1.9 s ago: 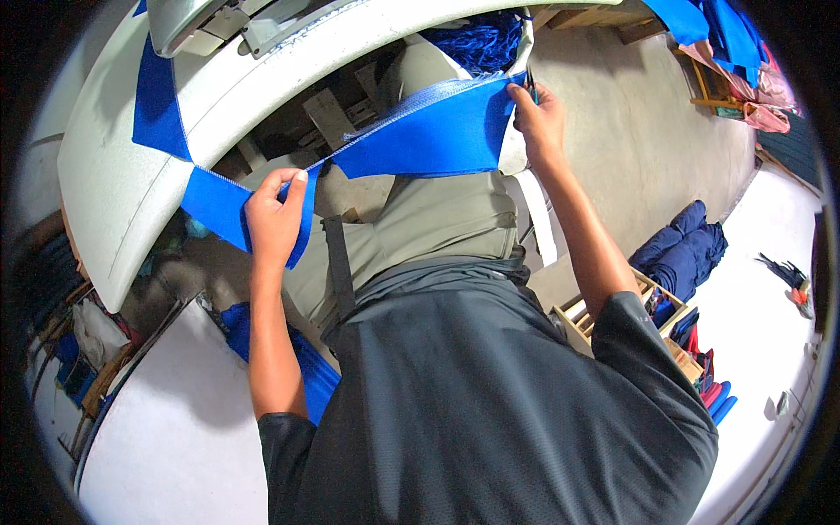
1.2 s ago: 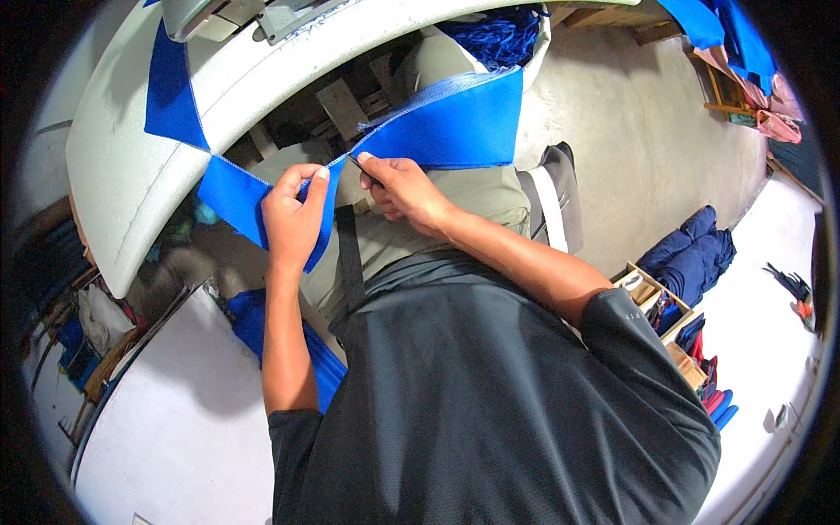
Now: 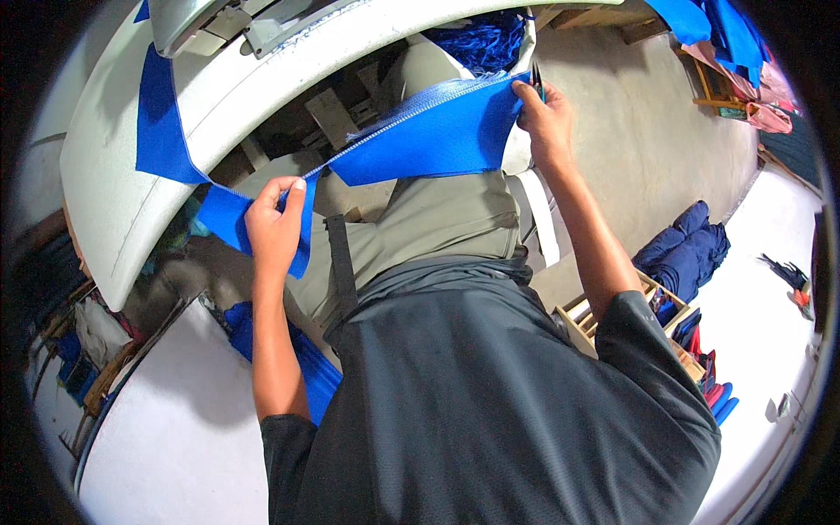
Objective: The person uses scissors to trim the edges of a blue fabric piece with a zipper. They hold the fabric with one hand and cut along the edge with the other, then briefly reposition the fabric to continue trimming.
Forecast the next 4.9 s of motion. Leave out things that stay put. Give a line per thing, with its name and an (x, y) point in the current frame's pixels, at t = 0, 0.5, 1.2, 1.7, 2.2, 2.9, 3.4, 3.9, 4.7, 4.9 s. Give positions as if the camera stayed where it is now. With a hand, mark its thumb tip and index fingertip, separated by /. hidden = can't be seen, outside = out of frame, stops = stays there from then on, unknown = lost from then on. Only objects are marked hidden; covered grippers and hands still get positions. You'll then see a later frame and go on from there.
thread snips with teal handle: (538, 84) (460, 109) (343, 166) (392, 175) (538, 83) (352, 176) (357, 182) (490, 123) (386, 168) (358, 183)
blue fabric piece: (239, 220) (238, 211) (247, 219) (337, 212) (436, 134) (439, 134) (439, 134) (439, 134) hidden hidden
blue fabric piece: (160, 125) (160, 125) (160, 125) (160, 125) (233, 219) (236, 224) (238, 229) (391, 190) (430, 136) (430, 136)
blue fabric piece: hidden hidden hidden hidden (150, 112) (150, 112) (150, 112) (196, 175) (228, 209) (229, 212)
left hand: (300, 183)/(301, 183) (307, 178)/(306, 178) (316, 188)/(317, 189) (319, 176)/(331, 182) (299, 177)/(298, 179) (307, 186)/(307, 186) (310, 189)/(313, 191) (309, 198)/(313, 204) (310, 179)/(310, 179) (312, 183)/(312, 183)
right hand: (515, 84)/(519, 96) (500, 104)/(481, 121) (346, 165)/(354, 192) (367, 186)/(376, 188) (513, 84)/(516, 94) (355, 171)/(364, 199) (353, 167)/(355, 195) (464, 125)/(463, 131) (493, 96)/(478, 115) (357, 175)/(362, 203)

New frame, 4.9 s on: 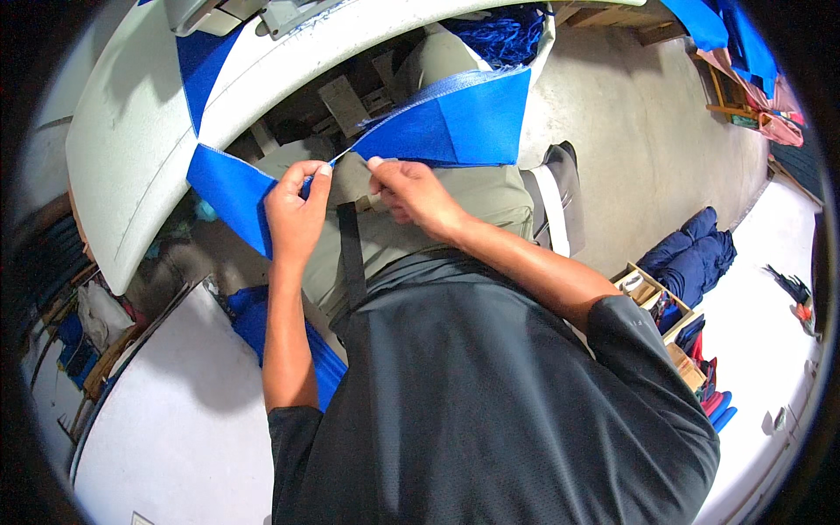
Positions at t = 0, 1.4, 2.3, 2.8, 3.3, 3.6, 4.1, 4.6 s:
thread snips with teal handle: (373, 171) (569, 77) (430, 118) (354, 153) (361, 171) (541, 91) (541, 88) (444, 148)
blue fabric piece: (239, 197) (463, 126) (458, 123) (458, 123) (458, 123) (458, 123) hidden hidden
blue fabric piece: (201, 72) (308, 168) (300, 143) (298, 144) (297, 144) (436, 155) (449, 124) (467, 114)
blue fabric piece: hidden (197, 69) (197, 69) (197, 69) (197, 69) (224, 181) (239, 195) (241, 196)
left hand: (325, 169)/(325, 169) (301, 180)/(300, 176) (310, 167)/(310, 163) (316, 174)/(317, 170) (317, 178)/(324, 178) (310, 198)/(314, 202) (314, 163)/(310, 164) (321, 169)/(319, 169)
right hand: (372, 163)/(376, 192) (549, 79)/(550, 90) (419, 129)/(407, 166) (357, 146)/(362, 176) (341, 188)/(346, 194) (513, 95)/(512, 105) (520, 86)/(520, 95) (449, 115)/(425, 155)

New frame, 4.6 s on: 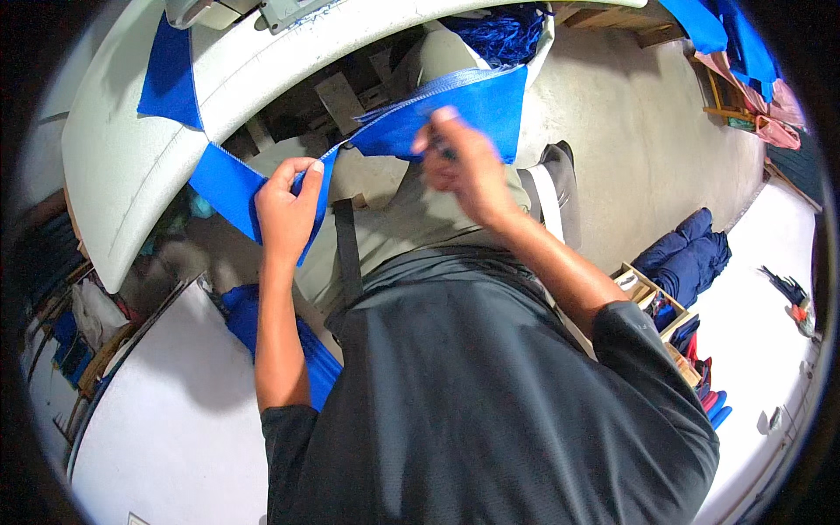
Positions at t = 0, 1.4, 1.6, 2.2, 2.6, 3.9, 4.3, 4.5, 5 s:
thread snips with teal handle: (442, 144) (521, 92) (455, 135) (385, 164) (385, 184) (572, 89) (547, 86) (555, 91) (365, 165)
blue fabric piece: (236, 192) (424, 148) (371, 168) (453, 123) (453, 123) (453, 123) hidden hidden hidden
blue fabric piece: (171, 81) (209, 186) (201, 183) (330, 153) (299, 192) (500, 134) (458, 122) stops
blue fabric piece: hidden (178, 54) (178, 54) (178, 54) (178, 54) (222, 197) (232, 186) (233, 187) (240, 197)
left hand: (317, 165)/(315, 165) (302, 193)/(301, 195) (293, 182)/(291, 174) (341, 189)/(338, 187) (328, 202)/(326, 204) (306, 201)/(308, 208) (312, 151)/(309, 154) (315, 151)/(312, 151) (323, 167)/(321, 168)
right hand: (448, 112)/(423, 152) (493, 109)/(494, 117) (428, 149)/(446, 165) (367, 170)/(373, 190) (384, 165)/(382, 199) (551, 101)/(552, 113) (524, 84)/(526, 95) (532, 81)/(534, 94) (367, 154)/(369, 188)

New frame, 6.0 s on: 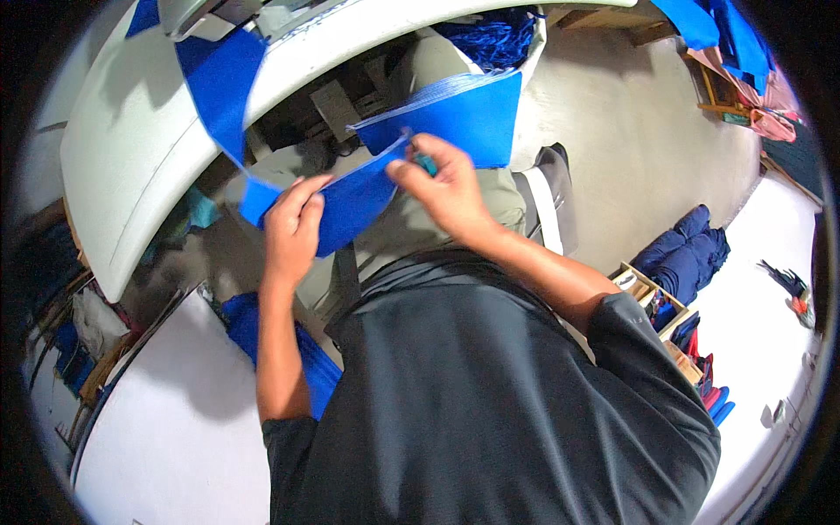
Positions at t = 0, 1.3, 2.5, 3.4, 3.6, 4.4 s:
thread snips with teal handle: (421, 157) (359, 171) (559, 84) (415, 162) (354, 167) (362, 171)
blue fabric piece: (348, 203) (448, 127) (448, 127) hidden hidden hidden
blue fabric piece: (220, 85) (284, 154) (452, 140) (451, 127) stops
blue fabric piece: hidden (180, 81) (210, 193) (232, 199) (236, 202) (245, 206)
left hand: (321, 195)/(326, 181) (316, 177)/(314, 178) (295, 186)/(294, 189) (315, 172)/(314, 170) (320, 173)/(319, 172) (329, 180)/(330, 179)
right hand: (392, 166)/(404, 174) (364, 161)/(364, 195) (535, 89)/(535, 94) (418, 140)/(404, 175) (358, 161)/(362, 190) (363, 166)/(368, 192)

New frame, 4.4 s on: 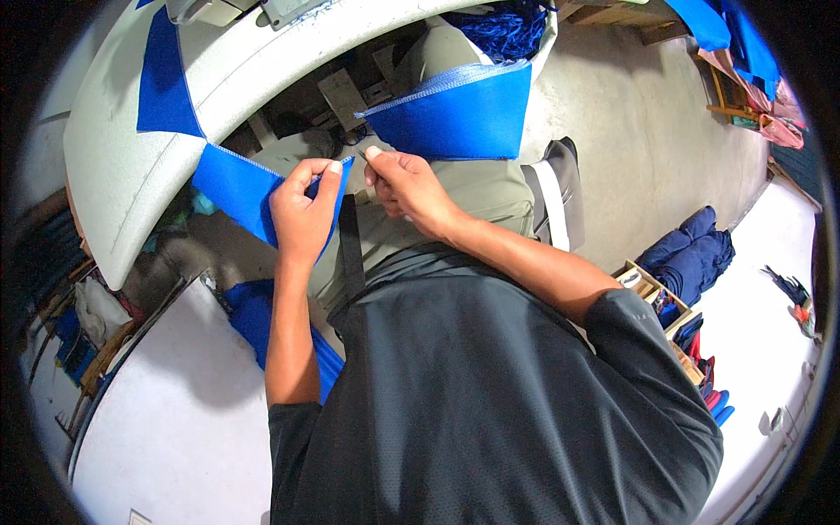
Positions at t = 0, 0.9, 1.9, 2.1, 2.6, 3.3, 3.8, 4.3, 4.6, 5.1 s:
thread snips with teal handle: (369, 160) (561, 76) (356, 147) (358, 150) (483, 125) (558, 89) (369, 160) (353, 148) (375, 157) (583, 77)
blue fabric piece: (249, 194) (456, 118) (461, 116) (461, 116) (461, 116) hidden hidden hidden hidden hidden
blue fabric piece: (164, 81) (238, 207) (247, 205) (247, 206) (396, 185) (456, 119) stops
blue fabric piece: hidden (162, 104) (162, 104) (162, 104) (209, 157) (238, 196) (242, 199) (248, 205) (257, 202) (471, 131)
blue fabric piece: hidden hidden hidden hidden hidden (204, 66) (204, 66) (204, 66) (204, 66) (291, 151)
left hand: (335, 168)/(336, 168) (307, 153)/(309, 152) (327, 165)/(326, 164) (325, 167)/(326, 167) (323, 176)/(329, 176) (316, 149)/(314, 150) (322, 160)/(323, 161) (330, 167)/(329, 168) (339, 162)/(343, 164) (310, 189)/(307, 188)
right hand: (370, 155)/(375, 181) (539, 75)/(542, 86) (357, 142)/(364, 171) (358, 146)/(363, 176) (449, 122)/(454, 130) (540, 77)/(538, 91) (373, 151)/(379, 181) (361, 145)/(365, 175) (355, 168)/(366, 184) (560, 83)/(558, 93)

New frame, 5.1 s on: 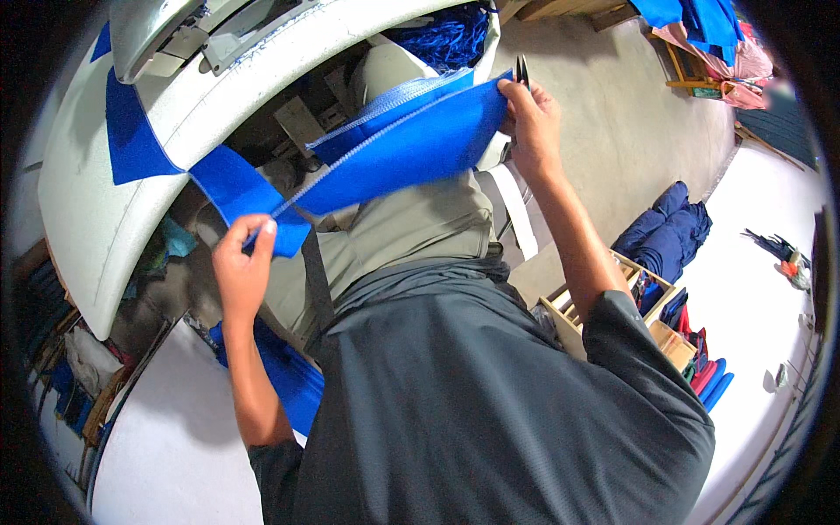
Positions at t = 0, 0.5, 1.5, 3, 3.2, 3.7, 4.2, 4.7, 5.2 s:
thread snips with teal handle: (522, 74) (486, 87) (308, 178) (337, 177) (316, 185) (324, 187) (498, 71) (492, 85) (324, 190)
blue fabric piece: (413, 147) (399, 138) (399, 135) hidden hidden hidden hidden hidden hidden
blue fabric piece: (243, 192) (237, 177) (240, 187) (400, 135) (400, 135) (400, 135) (400, 135) hidden hidden
blue fabric piece: (134, 138) (134, 138) (134, 138) (203, 229) (207, 231) (212, 232) (398, 164) (400, 136) (401, 134)
blue fabric piece: hidden hidden hidden (130, 131) (130, 131) (130, 131) (192, 218) (206, 225) (207, 229)
blue fabric piece: hidden hidden hidden hidden hidden hidden (135, 107) (132, 131) (132, 131)
left hand: (269, 224)/(267, 223) (269, 189)/(265, 186) (283, 203)/(283, 206) (279, 194)/(278, 194) (283, 196)/(283, 196) (287, 199)/(289, 199) (275, 218)/(277, 219) (270, 186)/(269, 186) (277, 196)/(278, 196)
right hand: (500, 83)/(498, 94) (466, 83)/(474, 85) (308, 183)/(314, 207) (344, 165)/(347, 199) (318, 173)/(325, 203) (311, 191)/(319, 211) (471, 89)/(471, 99) (470, 81)/(475, 87) (326, 176)/(332, 206)

